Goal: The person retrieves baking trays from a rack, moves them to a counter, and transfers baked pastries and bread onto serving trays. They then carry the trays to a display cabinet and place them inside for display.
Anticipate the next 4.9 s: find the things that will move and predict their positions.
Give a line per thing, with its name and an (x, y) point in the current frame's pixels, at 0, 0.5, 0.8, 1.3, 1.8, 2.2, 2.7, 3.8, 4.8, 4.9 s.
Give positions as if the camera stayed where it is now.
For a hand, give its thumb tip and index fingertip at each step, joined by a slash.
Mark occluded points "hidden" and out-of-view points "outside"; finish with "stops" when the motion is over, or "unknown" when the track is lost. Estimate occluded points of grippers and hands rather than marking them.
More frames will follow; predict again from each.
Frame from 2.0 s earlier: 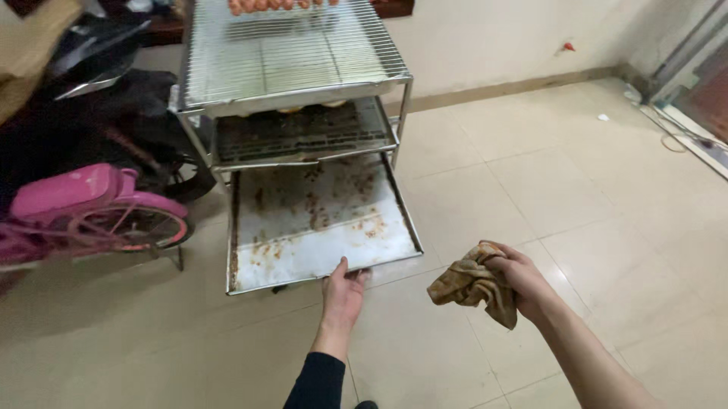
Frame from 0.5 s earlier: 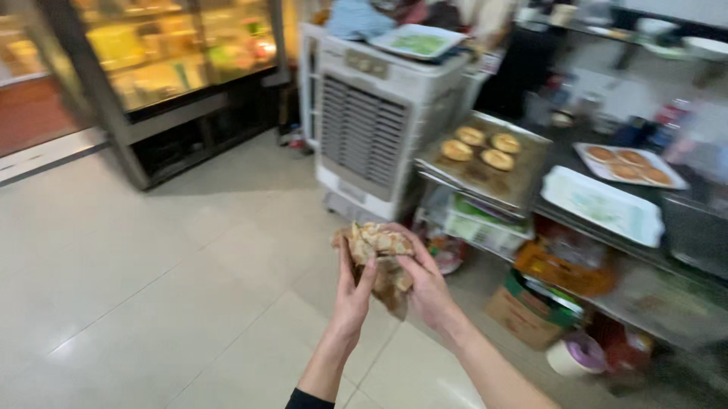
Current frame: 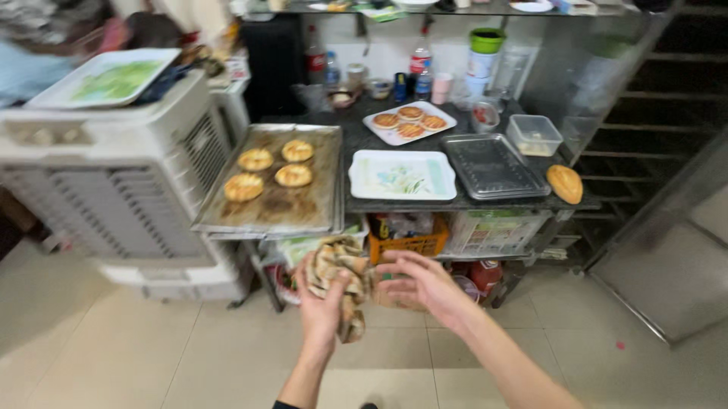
brown checkered cloth: (339, 282) (373, 191) (371, 188) (365, 193) (304, 169) (165, 148) (149, 128) (399, 224) (390, 179) (409, 148)
white tray with blue iris print: (402, 175) (402, 175) (402, 175) (405, 168) (376, 119) (300, 83) (287, 89) (530, 130) (448, 127) (436, 129)
white tray with green print: (107, 80) (107, 80) (107, 80) (107, 80) (107, 80) (107, 80) (109, 85) (382, 167) stops
left hand: (345, 274)/(313, 253) (348, 176)/(361, 175) (359, 183)/(362, 181) (358, 186)/(351, 184) (292, 164)/(287, 161) (125, 109)/(142, 126) (104, 102)/(124, 104) (373, 202)/(383, 207) (382, 170)/(378, 166) (408, 156)/(401, 131)
right hand: (403, 259)/(388, 254) (463, 192)/(460, 196) (446, 176)/(450, 185) (435, 168)/(437, 172) (423, 122)/(420, 121) (348, 90)/(342, 90) (337, 98)/(336, 101) (564, 168)/(572, 160) (485, 142)/(482, 144) (472, 140)/(465, 145)

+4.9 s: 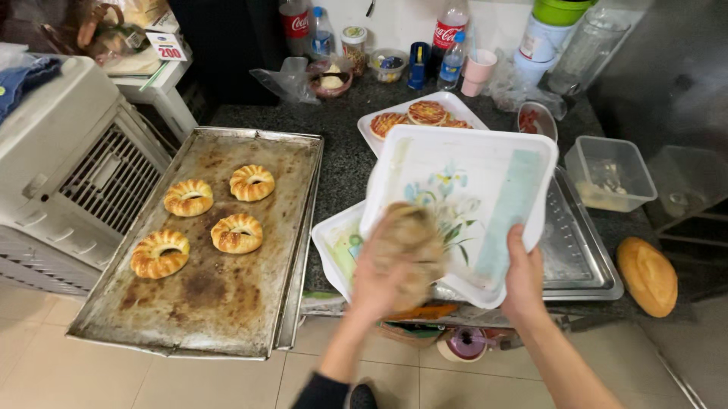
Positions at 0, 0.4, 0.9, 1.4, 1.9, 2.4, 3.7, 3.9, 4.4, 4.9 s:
brown checkered cloth: (407, 250) (464, 265) (396, 233) (507, 227) (426, 202) (514, 219) (385, 197) (445, 193) (560, 185) (445, 172)
white tray with blue iris print: (458, 212) (470, 206) (489, 223) (478, 217) (532, 217) (469, 223) (510, 180) (498, 180) (443, 214) (558, 203)
left hand: (404, 266)/(397, 217) (457, 302)/(472, 262) (392, 257)/(390, 215) (559, 261)/(546, 204) (422, 214)/(417, 180) (549, 259)/(549, 190) (390, 225)/(383, 184) (435, 245)/(432, 186) (551, 222)/(589, 133) (448, 162)/(447, 97)
right hand: (518, 227)/(505, 219) (529, 224)/(510, 214) (563, 234)/(541, 223) (562, 227)/(522, 219) (632, 228)/(586, 222) (566, 234)/(538, 224) (583, 213)/(567, 202) (602, 197)/(554, 190) (550, 245)/(539, 233) (647, 260)/(638, 233)

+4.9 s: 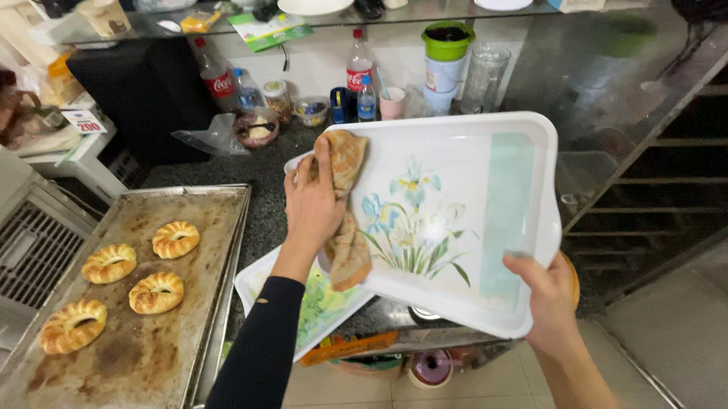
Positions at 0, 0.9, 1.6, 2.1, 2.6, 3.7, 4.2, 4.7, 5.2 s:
brown checkered cloth: (345, 204) (427, 286) (438, 242) (257, 210) (265, 202) stops
white tray with blue iris print: (432, 222) (518, 181) (611, 223) (424, 212) (381, 229) (321, 268) stops
ring-shaped pastry: (156, 293) (156, 293) (156, 293) (156, 293) (156, 293) (156, 293) (156, 293) (182, 299) (228, 264)
left hand: (341, 195)/(321, 139) (418, 272)/(411, 239) (425, 225)/(410, 207) (242, 197)/(221, 184) (292, 220)/(288, 225) (208, 293)/(193, 285) (119, 284)/(120, 282) (174, 271)/(178, 276) (205, 271)/(205, 266)
right hand: (509, 264)/(504, 240) (546, 233)/(548, 223) (675, 281)/(674, 258) (486, 223)/(477, 220) (451, 231)/(450, 239) (343, 212)/(350, 223) (197, 256)/(196, 281) (204, 284)/(203, 302) (261, 234)/(258, 249)

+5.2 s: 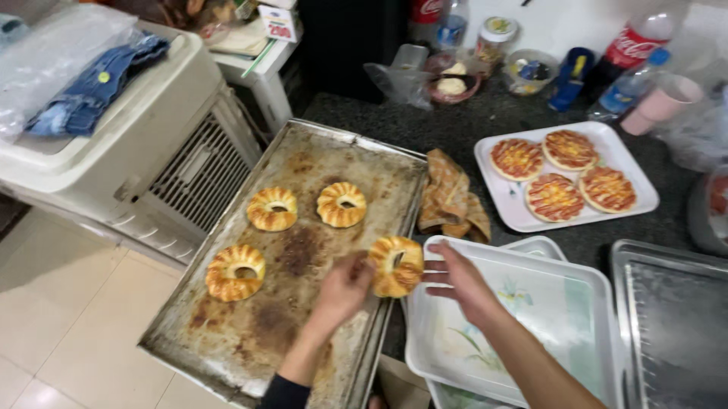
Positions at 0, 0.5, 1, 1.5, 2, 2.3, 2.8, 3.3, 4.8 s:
ring-shaped pastry: (395, 266) (451, 273) (452, 280) stops
ring-shaped pastry: (341, 204) (341, 204) (341, 204) (349, 210) (379, 204) (478, 245) (508, 288) stops
ring-shaped pastry: (235, 273) (235, 273) (235, 273) (235, 273) (235, 273) (235, 273) (235, 273) (235, 273) (397, 251)
left hand: (370, 266)/(365, 254) (435, 286)/(423, 277) (320, 193)/(315, 188) (349, 177)/(349, 177) (356, 189)/(354, 183) (450, 257)/(443, 240) (490, 298)/(476, 284) (367, 284)/(363, 271) (365, 257)/(360, 243)
right hand: (442, 244)/(424, 251) (484, 239)/(473, 244) (417, 213)/(401, 219) (378, 218)/(366, 226) (427, 206)/(409, 207) (535, 237)/(509, 233) (545, 268)/(525, 266) (492, 230)/(476, 229) (471, 243)/(441, 241)

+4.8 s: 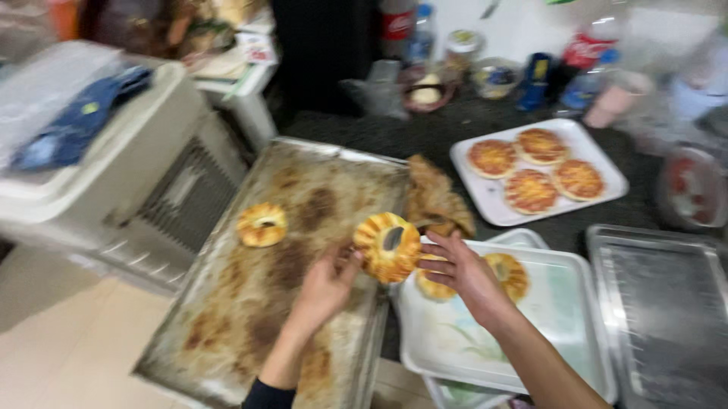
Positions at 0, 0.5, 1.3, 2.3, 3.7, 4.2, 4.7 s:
ring-shaped pastry: (387, 247) (575, 296) (551, 286) stops
ring-shaped pastry: (262, 225) (262, 225) (262, 225) (263, 229) (477, 312) (486, 340) (486, 340)
left hand: (357, 256)/(351, 244) (542, 306)/(543, 308) (525, 308)/(510, 299) (247, 201)/(243, 200) (445, 328)/(447, 325) (441, 345)/(438, 339) (399, 336)/(385, 318)
right hand: (456, 233)/(429, 236) (628, 272)/(598, 276) (585, 265)/(576, 258) (305, 239)/(294, 246) (535, 283)/(504, 294) (536, 315)/(517, 316) (586, 325)/(578, 322)

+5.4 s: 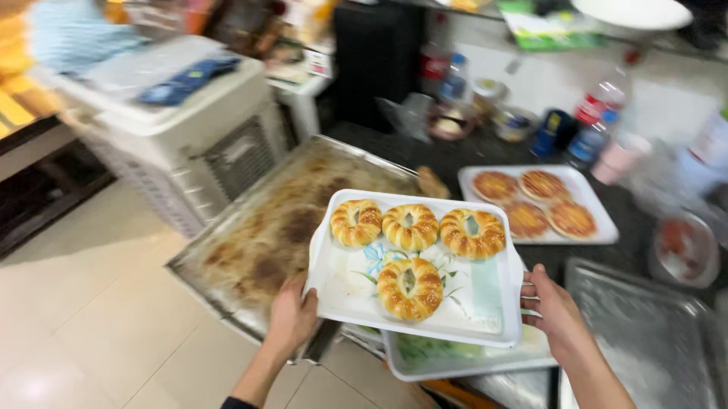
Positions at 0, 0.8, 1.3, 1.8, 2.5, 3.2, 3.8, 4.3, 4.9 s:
white tray with blue iris print: (415, 267) outside outside outside outside outside outside outside outside
ring-shaped pastry: (356, 223) outside outside outside outside outside outside outside outside
ring-shaped pastry: (409, 226) outside outside outside outside outside outside outside outside
ring-shaped pastry: (472, 233) outside outside outside outside outside outside outside outside
ring-shaped pastry: (409, 289) outside outside outside outside outside outside outside outside
left hand: (312, 290)/(311, 272) outside outside outside outside outside outside outside outside
right hand: (539, 268)/(517, 278) (10, 254)/(26, 278) outside outside outside outside outside outside outside

